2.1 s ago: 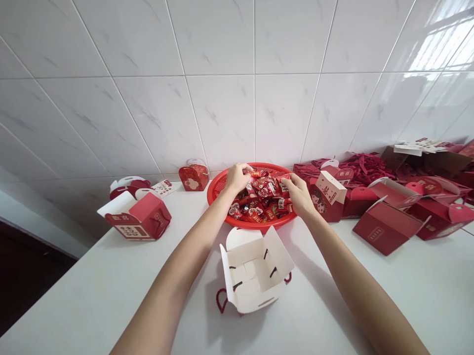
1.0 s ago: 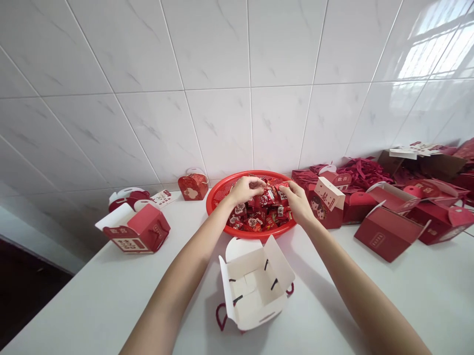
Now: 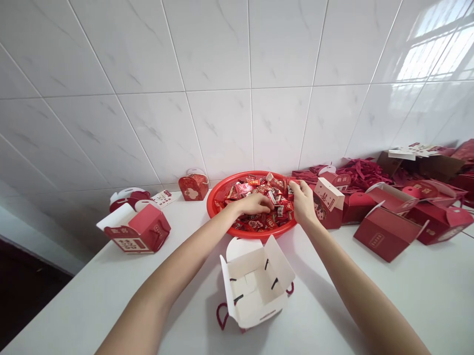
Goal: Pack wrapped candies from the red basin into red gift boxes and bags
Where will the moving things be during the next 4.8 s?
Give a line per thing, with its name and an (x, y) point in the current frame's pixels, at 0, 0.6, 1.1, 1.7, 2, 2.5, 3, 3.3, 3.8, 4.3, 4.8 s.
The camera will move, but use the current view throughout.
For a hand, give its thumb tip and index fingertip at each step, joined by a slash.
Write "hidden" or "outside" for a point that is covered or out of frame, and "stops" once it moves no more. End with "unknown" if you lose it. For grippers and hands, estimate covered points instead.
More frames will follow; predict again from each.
red gift box with double-happiness label: (255, 286) (255, 286) (255, 286) (255, 298) (258, 298) (266, 311) (270, 303) (276, 303) (271, 300) (298, 281) (308, 274)
handful of red wrapped candies: (294, 186) (293, 181) (263, 221) (249, 308) (249, 308) hidden hidden hidden hidden hidden hidden
red wrapped candy with gold print: (271, 207) (269, 212) (249, 298) (249, 298) (249, 298) hidden hidden hidden hidden hidden hidden
left hand: (271, 208)/(274, 209) (265, 218)/(269, 213) (232, 262)/(238, 254) (229, 273)/(240, 261) (229, 283)/(240, 261) (250, 286)/(240, 274) (268, 273)/(247, 276) (278, 331)/(259, 294) unknown
right hand: (290, 180)/(295, 189) (292, 174)/(294, 180) (255, 223)/(273, 231) (247, 275)/(230, 284) (270, 252)/(265, 248) outside/(268, 312) (274, 297)/(287, 276) (278, 310)/(274, 266) (274, 277)/(264, 247) (288, 252)/(286, 239) (292, 237)/(294, 228)

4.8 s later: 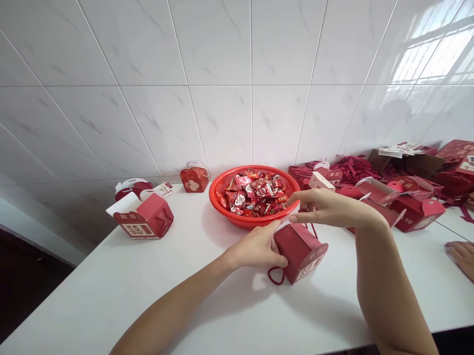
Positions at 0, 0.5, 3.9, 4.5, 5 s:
red gift box with double-happiness label: (299, 252) (299, 246) (300, 158) stops
left hand: (287, 263)/(292, 230) (287, 236)/(289, 211) unknown
right hand: (286, 218)/(288, 213) (294, 202)/(293, 198) outside/(209, 342) outside/(211, 344) outside/(217, 347)

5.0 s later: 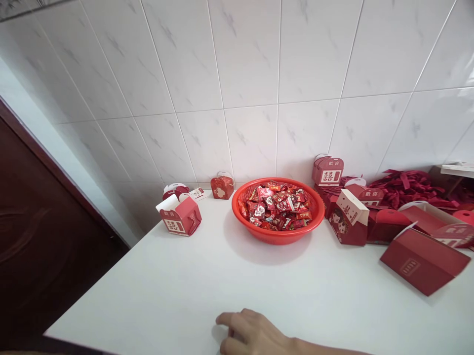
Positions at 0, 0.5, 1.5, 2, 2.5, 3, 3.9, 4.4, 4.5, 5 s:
red gift box with round gold emblem: hidden (170, 235) (227, 246) (227, 246) (228, 245) (238, 256) (259, 280) (272, 284) (276, 279) (276, 275)
red carton with cream folded top: hidden (137, 273) (203, 234) (224, 207) stops
right hand: outside/(225, 352) outside/(225, 352) (234, 340)/(228, 339) (231, 340)/(225, 334) (228, 335)/(223, 327) (238, 310)/(230, 301) (273, 257)/(279, 270) (305, 309)/(288, 255) (307, 303)/(292, 252) (317, 235)/(313, 243)

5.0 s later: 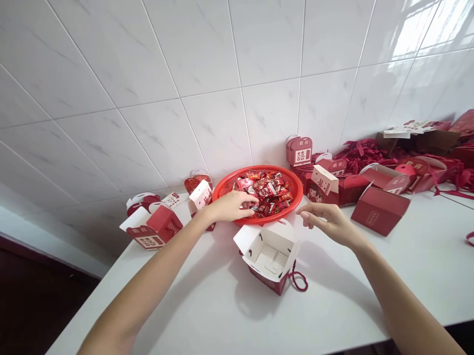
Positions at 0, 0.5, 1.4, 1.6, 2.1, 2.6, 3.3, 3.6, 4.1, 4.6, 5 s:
handful of red and orange wrapped candies: hidden hidden (264, 188) (273, 185) (279, 188) (273, 195) (277, 182) (283, 187) (276, 190) (282, 188) (283, 189)
left hand: (254, 213)/(259, 206) (268, 201)/(263, 193) (258, 185)/(260, 183) (263, 201)/(265, 199) (264, 220)/(276, 212) (264, 223)/(274, 222) (266, 209)/(264, 215) (267, 198)/(264, 205) (269, 197)/(266, 203) (259, 217)/(266, 219) (258, 224)/(275, 220)
right hand: (300, 213)/(298, 221) (296, 211)/(298, 219) (257, 196)/(262, 184) (269, 187)/(278, 183) (273, 180)/(281, 180) (279, 208)/(274, 201) (272, 184)/(272, 182) (276, 180)/(278, 177) (267, 193)/(272, 184) (272, 190)/(281, 183) (276, 192)/(285, 186)

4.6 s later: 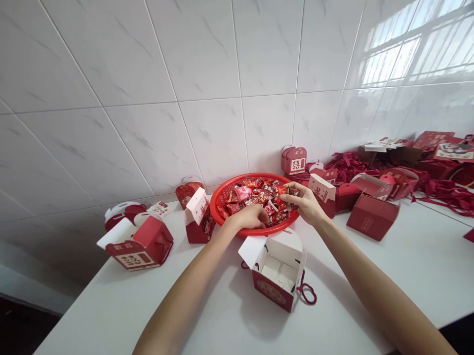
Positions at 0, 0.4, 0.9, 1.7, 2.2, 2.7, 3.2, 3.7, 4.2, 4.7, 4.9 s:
red gift box with round gold emblem: (276, 273) (276, 273) (276, 273) (276, 273) (276, 273) (276, 273) (276, 273) (276, 273) (296, 285) stops
handful of red and orange wrapped candies: (289, 195) (291, 196) (291, 200) (296, 201) (293, 200) (292, 202) (294, 201) (281, 277) (281, 277) hidden hidden
red and white wrapped candy: hidden hidden hidden hidden hidden (261, 201) (272, 214) (283, 279) (283, 279) hidden hidden
left hand: (261, 227)/(268, 228) (262, 233)/(278, 229) (275, 225)/(280, 226) (267, 213)/(268, 201) (266, 210)/(263, 186) (267, 212)/(264, 202) (266, 207)/(266, 208) (259, 234)/(256, 242) (280, 266)/(279, 260) (281, 285)/(280, 279) (279, 277)/(276, 262)
right hand: (280, 197)/(286, 191) (284, 199)/(290, 193) (284, 204)/(290, 198) (287, 204)/(293, 201) (285, 204)/(290, 201) (282, 206)/(288, 201) (285, 203)/(290, 199) (268, 255)/(258, 233) (303, 240)/(301, 235) (300, 264)/(288, 240) (307, 270)/(298, 261)

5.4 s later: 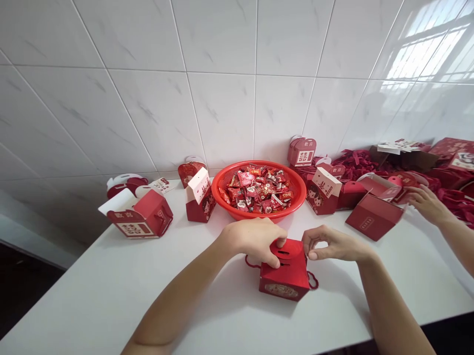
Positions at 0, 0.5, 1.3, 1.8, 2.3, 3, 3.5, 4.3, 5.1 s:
red gift box with round gold emblem: (284, 270) (284, 270) (290, 267) (294, 249) (316, 148) (305, 157) (310, 160) stops
red carton with cream folded top: (200, 196) (200, 196) (200, 196) (200, 196) (200, 196) (200, 196) (200, 196) (201, 199) (282, 234)
left hand: (277, 268)/(275, 253) (279, 270)/(277, 250) (274, 240)/(292, 227) (313, 240)/(331, 211) (273, 193)/(278, 188) (274, 209)/(280, 206) (274, 210)/(280, 208) (206, 177)/(209, 176) (284, 216)/(295, 209)
right hand: (305, 258)/(307, 258) (315, 232)/(315, 239) (327, 227)/(323, 228) (294, 214)/(295, 217) (338, 98)/(336, 111) (311, 135)/(309, 140) (299, 159)/(298, 158) (276, 250)/(272, 259) (282, 242)/(282, 231)

